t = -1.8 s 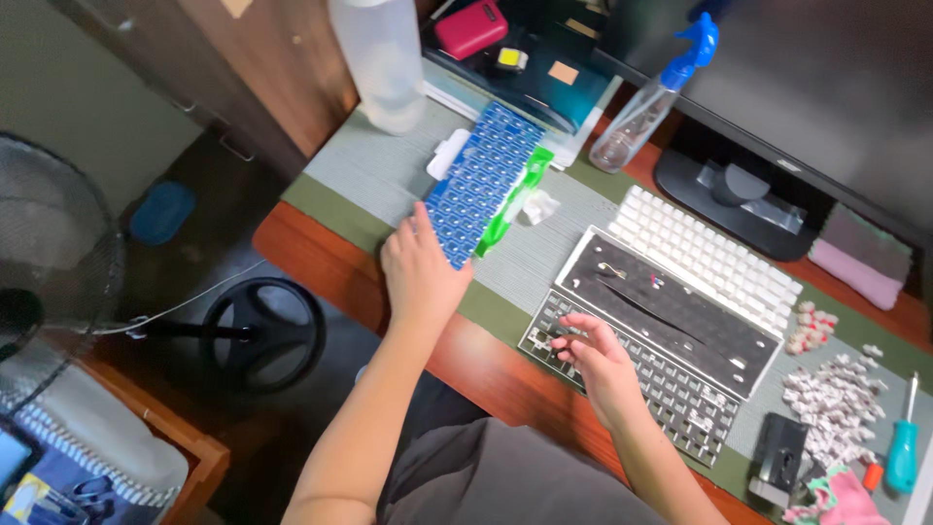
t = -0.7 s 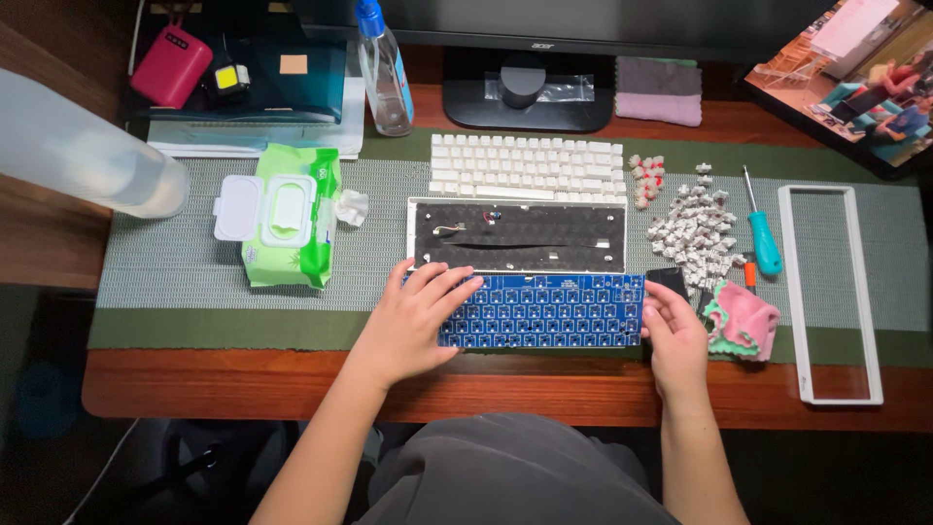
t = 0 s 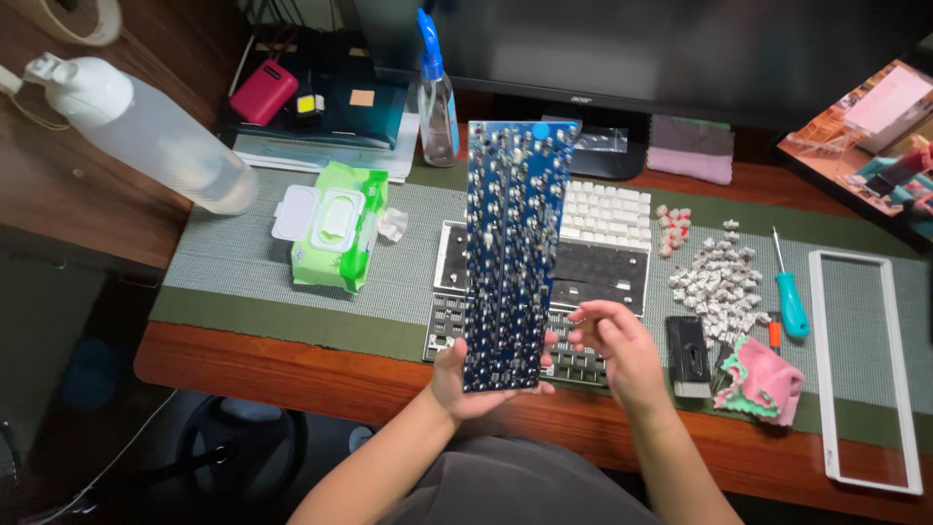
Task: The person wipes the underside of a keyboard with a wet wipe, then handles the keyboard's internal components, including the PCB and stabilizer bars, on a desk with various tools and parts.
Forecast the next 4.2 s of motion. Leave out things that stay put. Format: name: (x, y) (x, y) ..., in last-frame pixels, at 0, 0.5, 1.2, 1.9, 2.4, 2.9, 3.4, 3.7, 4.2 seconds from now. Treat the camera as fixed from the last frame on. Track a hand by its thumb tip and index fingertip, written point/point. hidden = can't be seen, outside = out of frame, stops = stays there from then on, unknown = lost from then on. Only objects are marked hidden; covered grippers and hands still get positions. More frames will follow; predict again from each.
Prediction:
blue keyboard circuit board: (513, 255) (517, 232) (628, 260) (572, 261) (538, 310) stops
left hand: (461, 340)/(538, 320) (477, 342)/(530, 296) (537, 372)/(474, 260) (375, 304)/(416, 239) (385, 292)/(437, 261) (389, 299)/(438, 265) (402, 297)/(437, 268) (402, 296)/(438, 269) (400, 290)/(426, 265)
right hand: (606, 322)/(587, 308) (531, 324)/(547, 277) (575, 339)/(559, 247) (592, 349)/(623, 248) (570, 358)/(572, 298) stops

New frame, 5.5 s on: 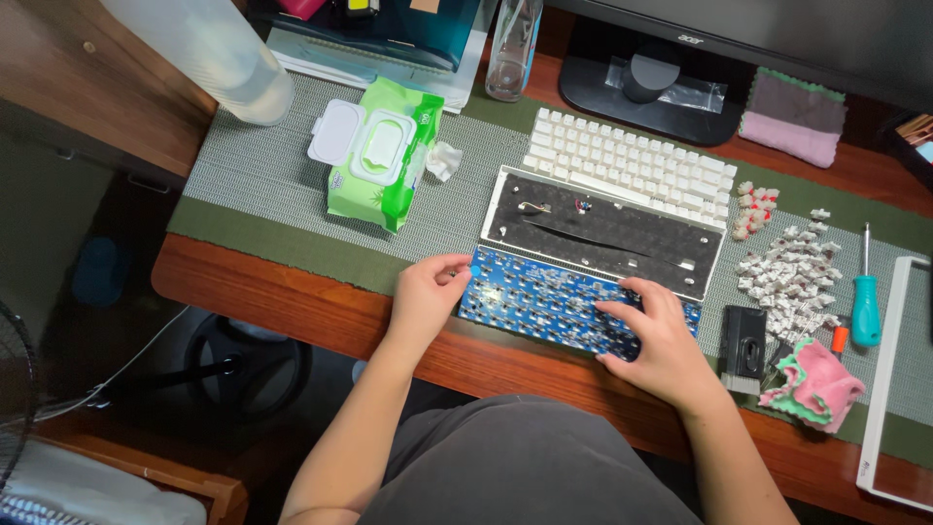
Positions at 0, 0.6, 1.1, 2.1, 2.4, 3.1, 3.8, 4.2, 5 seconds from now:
blue keyboard circuit board: (577, 306) (680, 257) (567, 213) (564, 334) (554, 345) (562, 341) (577, 358) (685, 255) (674, 258)
left hand: (468, 274)/(469, 256) (464, 269)/(467, 255) (533, 259)/(529, 216) (545, 307)/(585, 295) (551, 316)/(585, 305) (461, 300)/(481, 289) (476, 306)/(494, 292) (453, 275)/(454, 263) (462, 251)/(464, 254)
right hand: (607, 359)/(606, 306) (696, 341)/(730, 285) (563, 355)/(605, 291) (635, 391)/(683, 301) (626, 395)/(630, 319) (625, 400)/(632, 335) (597, 413)/(598, 338) (674, 329)/(721, 265) (667, 337)/(715, 270)

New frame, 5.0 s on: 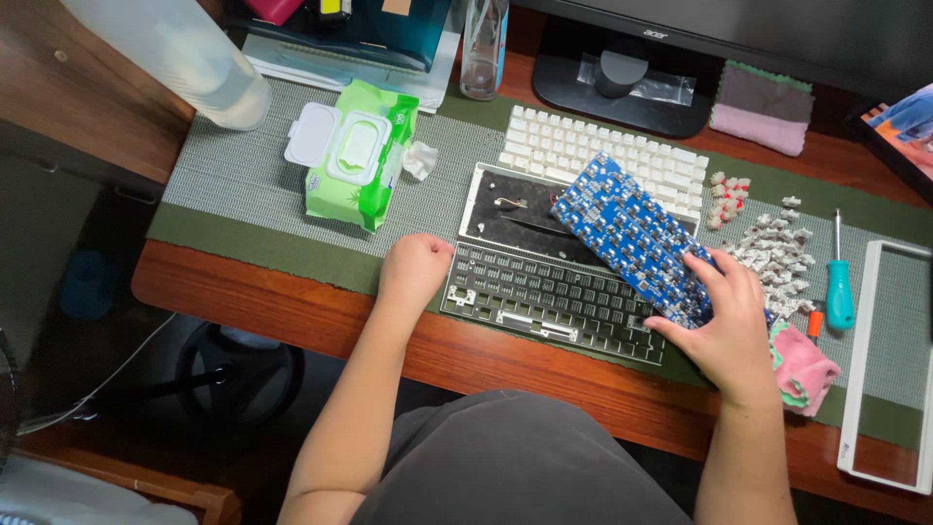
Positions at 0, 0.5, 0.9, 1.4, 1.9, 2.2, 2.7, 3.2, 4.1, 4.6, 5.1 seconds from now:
blue keyboard circuit board: (652, 248) (637, 259) (632, 264) (602, 277) (579, 234) (587, 196) (583, 194) (584, 206) stops
left hand: (446, 248)/(449, 252) (450, 250)/(454, 254) (451, 260)/(456, 266) (467, 260)/(473, 243) (474, 222)/(480, 207) (494, 185)/(483, 170) (492, 188)/(474, 167) (452, 255)/(450, 252) (453, 284)/(455, 271) (454, 290)/(454, 270) (441, 281)/(446, 260)
right hand: (648, 326)/(690, 258) (639, 333)/(675, 264) (635, 337)/(668, 268) (613, 345)/(635, 274) (600, 290)/(596, 227) (607, 252)/(604, 185) (599, 256)/(598, 187) (607, 306)/(613, 280) (649, 345)/(667, 314) (650, 351)/(665, 321) (669, 336)/(679, 307)

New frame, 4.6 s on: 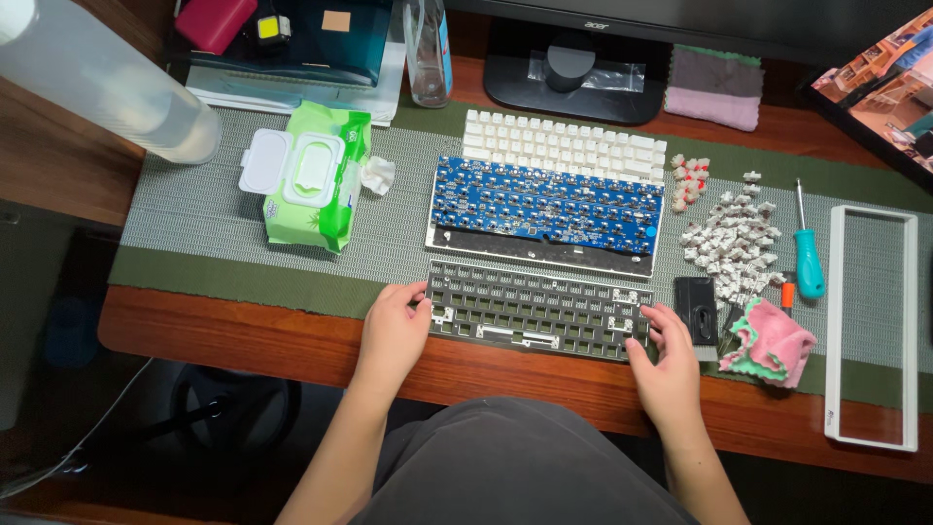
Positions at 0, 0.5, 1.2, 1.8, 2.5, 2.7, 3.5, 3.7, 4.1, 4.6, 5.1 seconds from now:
white keyboard switch plate: (538, 314) (534, 300) (530, 301) (528, 303) (529, 305) (526, 305) (527, 306) (527, 306) (526, 307) stops
black perforated foam sheet: (538, 308) (534, 294) (530, 295) (528, 297) (529, 299) (526, 299) (526, 301) (526, 302) (525, 302) (522, 302) (533, 257)
left hand: (428, 303)/(426, 283) (415, 295)/(418, 273) (412, 296)/(417, 275) (412, 298)/(416, 278) (413, 300)/(418, 278) (406, 296)/(414, 277) (412, 290)/(421, 272) (411, 290)/(421, 272) (411, 290)/(421, 272) (410, 290)/(422, 273) (417, 295)/(428, 285)
right hand: (631, 342)/(643, 310) (648, 325)/(655, 295) (643, 325)/(646, 299) (636, 329)/(639, 306) (635, 328)/(639, 303) (609, 325)/(623, 293) (474, 350)/(449, 281) (473, 348)/(449, 281) (474, 346)/(447, 280) (473, 345)/(449, 277) (540, 313)/(540, 225)

